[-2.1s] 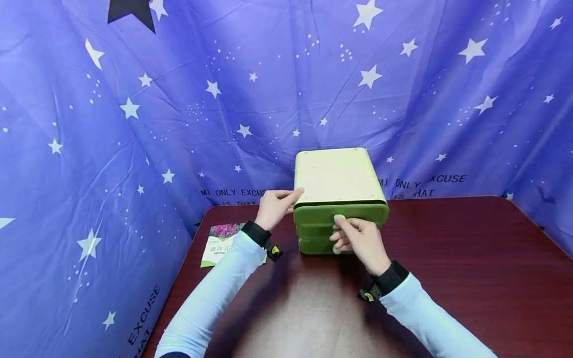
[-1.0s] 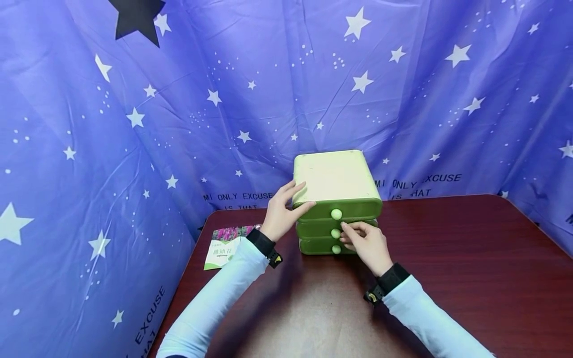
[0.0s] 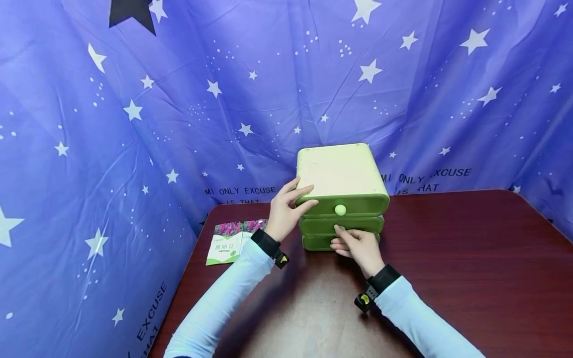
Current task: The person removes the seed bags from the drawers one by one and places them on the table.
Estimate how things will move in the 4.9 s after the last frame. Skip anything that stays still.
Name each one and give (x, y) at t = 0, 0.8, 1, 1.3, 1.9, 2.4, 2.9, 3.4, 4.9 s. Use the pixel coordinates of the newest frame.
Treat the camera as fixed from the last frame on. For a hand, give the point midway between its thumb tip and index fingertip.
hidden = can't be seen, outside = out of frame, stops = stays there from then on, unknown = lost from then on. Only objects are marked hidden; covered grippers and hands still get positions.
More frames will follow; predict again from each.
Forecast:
green plastic drawer with round knob: (341, 227) (348, 259) (350, 268) (352, 282) (350, 289) (363, 292) stops
pink illustrated seed bag: hidden (337, 253) (337, 253) (337, 253) (337, 253) (337, 253) (337, 253) (337, 253) (344, 263)
left hand: (322, 194) (322, 195) (322, 195) (322, 195) (321, 194) (316, 197) (317, 227) (326, 243) (326, 256)
right hand: (343, 232) (350, 263) (352, 272) (355, 287) (353, 295) (361, 307) (377, 266) (376, 253) (375, 251)

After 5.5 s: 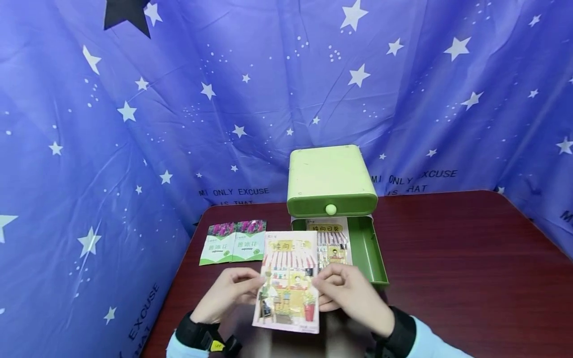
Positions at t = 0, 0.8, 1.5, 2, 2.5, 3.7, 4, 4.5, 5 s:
pink illustrated seed bag: (288, 280) (216, 300) (209, 299) (207, 294) (206, 294) (199, 292) stops
left hand: (272, 284) (202, 305) (195, 307) (193, 302) (191, 302) (251, 252) (278, 246) (318, 248) (317, 242)
right hand: (321, 286) (243, 302) (232, 303) (230, 299) (229, 298) (278, 286) (314, 270) (354, 255) (359, 250)

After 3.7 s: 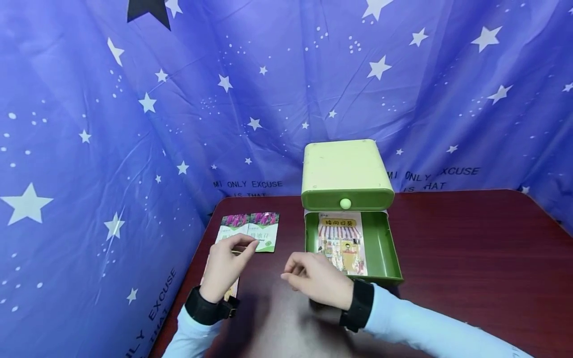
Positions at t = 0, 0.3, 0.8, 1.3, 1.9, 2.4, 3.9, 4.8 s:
pink illustrated seed bag: (342, 244) (342, 244) (342, 244) (342, 244) (343, 244) (345, 243) (272, 297) (256, 283)
left hand: (265, 244) (292, 239) (332, 242) (331, 237) (327, 237) (328, 238) (254, 293) (243, 281)
right hand: (291, 278) (328, 264) (368, 251) (373, 246) (369, 247) (371, 242) (304, 302) (282, 296)

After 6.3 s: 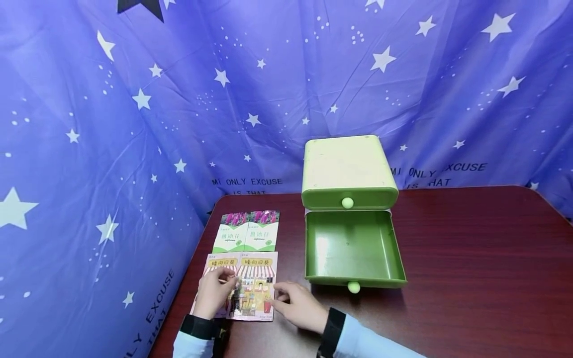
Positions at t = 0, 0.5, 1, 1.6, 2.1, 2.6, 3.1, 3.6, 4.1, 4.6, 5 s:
green plastic drawer with round knob: (355, 281) (355, 281) (355, 281) (356, 284) (354, 265) (348, 233) (347, 221) stops
green plastic drawer with round knob: hidden hidden hidden hidden hidden hidden (342, 237) (342, 237) (347, 237) (347, 236) (348, 250)
pink illustrated seed bag: (255, 285) (247, 269) stops
left hand: (243, 278) (271, 252) (308, 210) (323, 191) (322, 191) (322, 191) (322, 190) (330, 204) stops
right hand: (278, 297) (307, 304) (351, 308) (360, 294) (358, 272) (352, 240) (352, 227) (365, 227) (356, 243) (351, 242) (351, 258)

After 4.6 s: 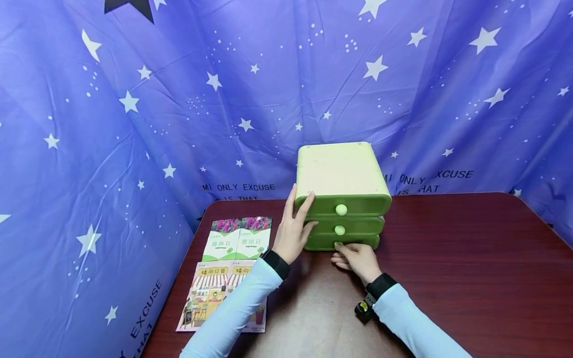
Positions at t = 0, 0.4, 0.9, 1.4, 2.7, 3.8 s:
green plastic drawer with round knob: (340, 243) (342, 257) (346, 285) (347, 304) stops
left hand: (322, 208) (322, 208) (322, 209) (322, 209) (325, 259) (326, 258)
right hand: (344, 248) (344, 264) (349, 293) (352, 315) (372, 264) (371, 261)

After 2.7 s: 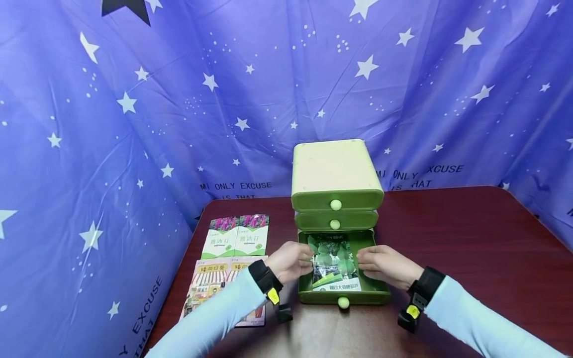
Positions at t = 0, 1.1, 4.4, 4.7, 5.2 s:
dark green seed bag: (334, 263) (340, 260) (442, 230) stops
right hand: (366, 257) (365, 254) (472, 227) (468, 223) (437, 239)

